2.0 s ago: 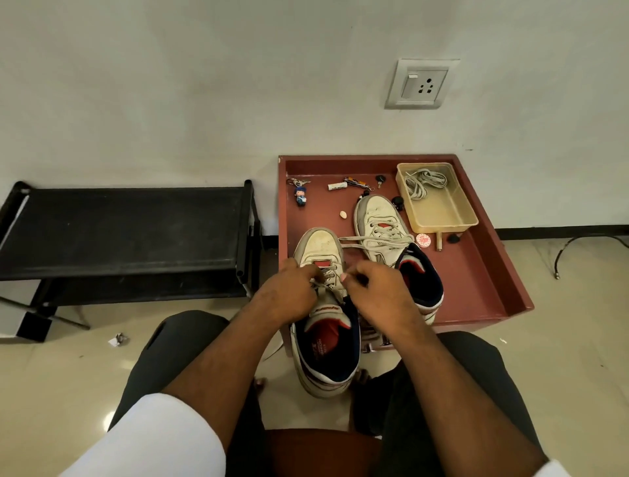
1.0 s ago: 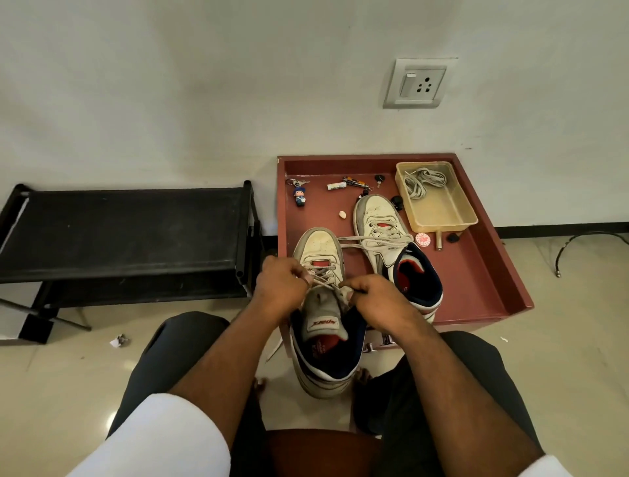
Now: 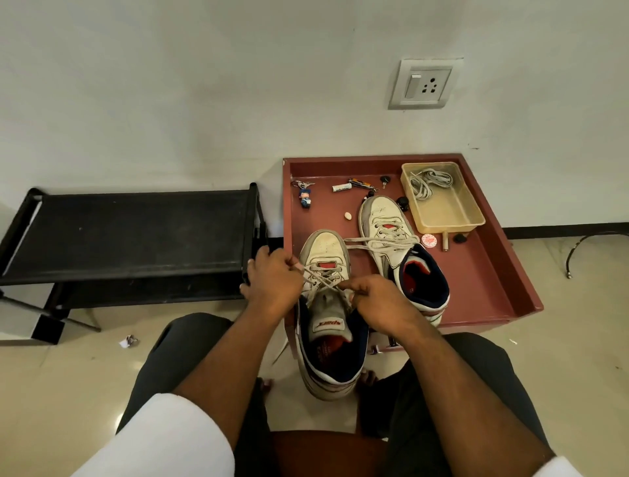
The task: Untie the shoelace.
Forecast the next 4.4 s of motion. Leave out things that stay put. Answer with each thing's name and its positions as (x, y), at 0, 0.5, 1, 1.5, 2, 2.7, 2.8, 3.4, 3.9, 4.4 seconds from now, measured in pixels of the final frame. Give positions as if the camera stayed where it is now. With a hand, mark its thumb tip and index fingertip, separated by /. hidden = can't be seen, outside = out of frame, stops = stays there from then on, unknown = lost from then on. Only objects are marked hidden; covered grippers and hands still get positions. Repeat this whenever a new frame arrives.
white shoelace: (319, 278) (336, 280) (318, 279) (334, 281) (304, 280) (334, 279) (325, 278) (312, 280) (336, 280) (334, 282)
left hand: (300, 267)/(306, 263) (332, 284)/(332, 279) (310, 265)/(301, 248) (326, 282)/(327, 279) (194, 229)/(184, 225) (327, 277)/(328, 272) (309, 263)/(311, 258) (288, 251)/(275, 221) (327, 283)/(326, 281) (319, 283)/(322, 284)
right hand: (353, 292)/(336, 283) (349, 288)/(334, 288) (356, 290)/(339, 285) (352, 291)/(334, 292) (355, 293)/(339, 284) (351, 293)/(333, 292) (352, 292)/(335, 288) (345, 293)/(344, 296) (347, 293)/(334, 280) (357, 296)/(347, 294)

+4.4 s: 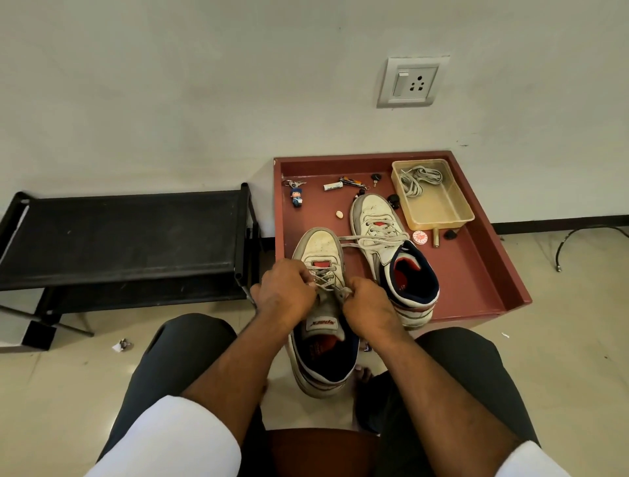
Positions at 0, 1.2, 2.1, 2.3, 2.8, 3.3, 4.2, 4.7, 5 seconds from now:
white shoelace: (325, 280) (314, 277) (315, 276) (306, 278) (314, 273) (316, 272) (310, 273) (323, 276) (323, 276)
left hand: (311, 281)/(313, 282) (295, 285)/(303, 284) (292, 285)/(302, 283) (293, 286)/(300, 287) (293, 284)/(301, 284) (293, 284)/(301, 283) (291, 288)/(303, 284) (292, 287)/(305, 285) (297, 284)/(309, 276)
right hand: (348, 293)/(338, 292) (335, 278)/(330, 279) (334, 265)/(331, 248) (312, 285)/(312, 274) (326, 247)/(328, 227) (328, 247)/(323, 246) (318, 266)/(313, 271) (366, 271)/(364, 273) (352, 284)/(345, 278)

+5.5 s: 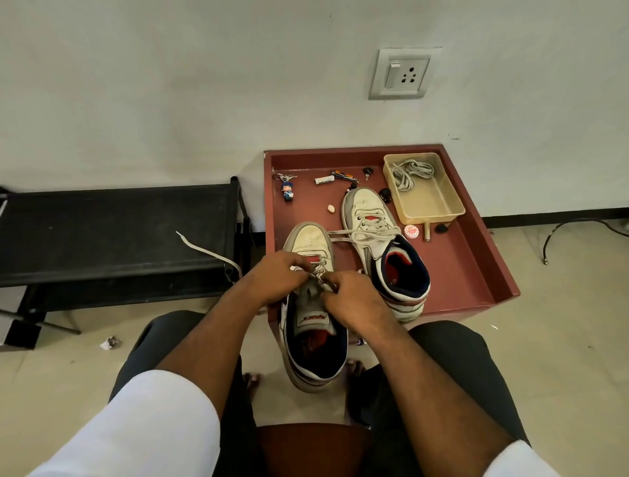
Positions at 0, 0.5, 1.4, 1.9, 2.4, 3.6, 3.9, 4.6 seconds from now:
white shoelace: (317, 272) (307, 269) (299, 271) (324, 272) (320, 267) (287, 269) (317, 268) (281, 274)
left hand: (307, 272)/(315, 269) (293, 261)/(292, 264) (277, 265)/(275, 250) (314, 273)/(317, 259) (316, 271)/(315, 273) (177, 244)/(168, 234) (302, 261)/(303, 250) (195, 223)/(197, 220)
right hand: (322, 293)/(317, 287) (337, 287)/(319, 276) (340, 286)/(324, 279) (339, 283)/(322, 284) (336, 282)/(320, 275) (342, 282)/(329, 266) (335, 281)/(323, 274) (342, 281)/(332, 270)

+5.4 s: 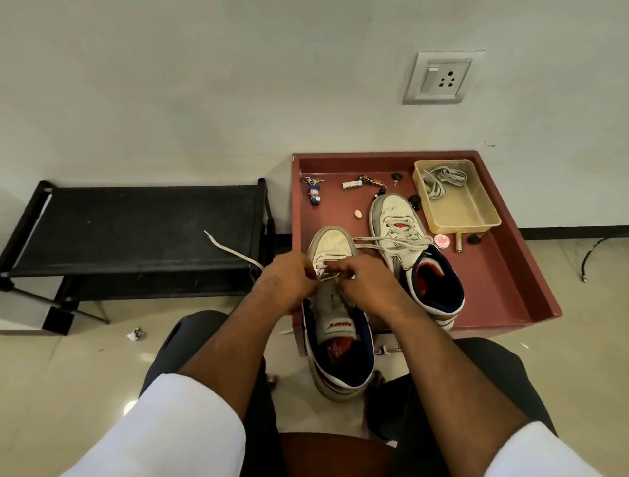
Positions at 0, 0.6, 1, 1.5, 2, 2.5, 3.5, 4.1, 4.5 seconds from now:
white shoelace: (325, 272) (334, 270) (319, 275) (317, 278) (342, 265) (336, 266) (318, 268) (332, 269) (322, 268)
left hand: (314, 284)/(316, 277) (298, 286)/(306, 276) (310, 284)/(317, 279) stops
right hand: (341, 280)/(324, 266) (356, 260)/(360, 263) (323, 274)/(319, 257) (319, 283)/(320, 277) (383, 247)/(379, 215) (347, 239)/(342, 241) (329, 266)/(326, 265) (343, 261)/(338, 238) (324, 259)/(320, 266)

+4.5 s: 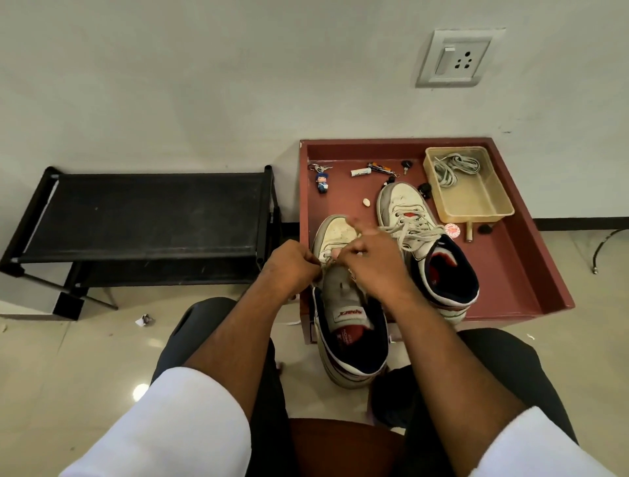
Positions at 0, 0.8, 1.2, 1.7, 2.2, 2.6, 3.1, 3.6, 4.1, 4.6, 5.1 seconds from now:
white shoelace: (331, 257) (348, 260) (353, 260) (346, 261) (353, 255) (349, 255) (346, 254) (348, 254) (350, 252) stops
left hand: (319, 271)/(324, 272) (339, 257)/(341, 241) (349, 257)/(349, 256) (346, 251)/(353, 253) (338, 266)/(349, 241) (337, 260)/(340, 247) (328, 254)/(328, 256) (337, 258)/(342, 247) (340, 256)/(343, 244) (346, 253)/(348, 233) (349, 258)/(358, 235)
right hand: (333, 248)/(330, 255) (369, 266)/(360, 258) (362, 263)/(359, 253) (350, 262)/(351, 260) (369, 251)/(365, 255) (365, 254)/(363, 257) (355, 256)/(357, 249) (358, 248)/(362, 252) (363, 253)/(365, 258) (364, 243)/(362, 244) (361, 256)/(359, 259)

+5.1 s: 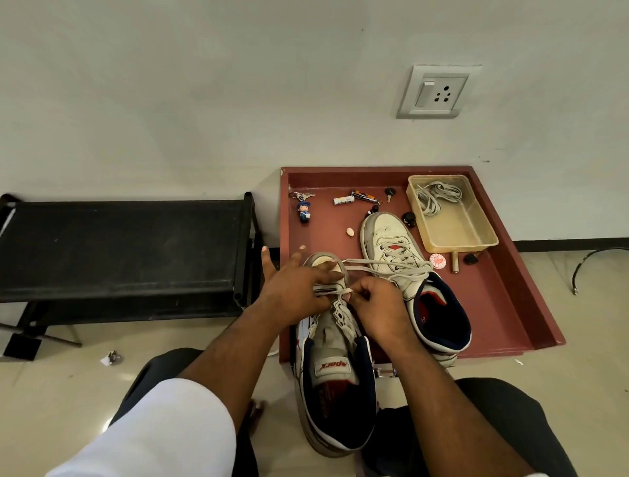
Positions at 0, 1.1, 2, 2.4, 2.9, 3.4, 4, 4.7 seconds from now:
white shoelace: (336, 291) (339, 285) (354, 267) (339, 281) (343, 261) (362, 274) (354, 283) (342, 289)
left hand: (332, 296)/(342, 270) (332, 289)/(337, 267) (330, 289)/(333, 271) (331, 288)/(329, 271) (329, 288)/(329, 270) (327, 290)/(332, 272) (328, 290)/(328, 273) (322, 292)/(324, 274)
right hand: (345, 294)/(343, 297) (344, 287)/(343, 295) (377, 250)/(374, 241) (351, 287)/(349, 293) (352, 284)/(345, 270) (405, 287)/(399, 284) (373, 276)/(365, 279) (355, 290)/(354, 298)

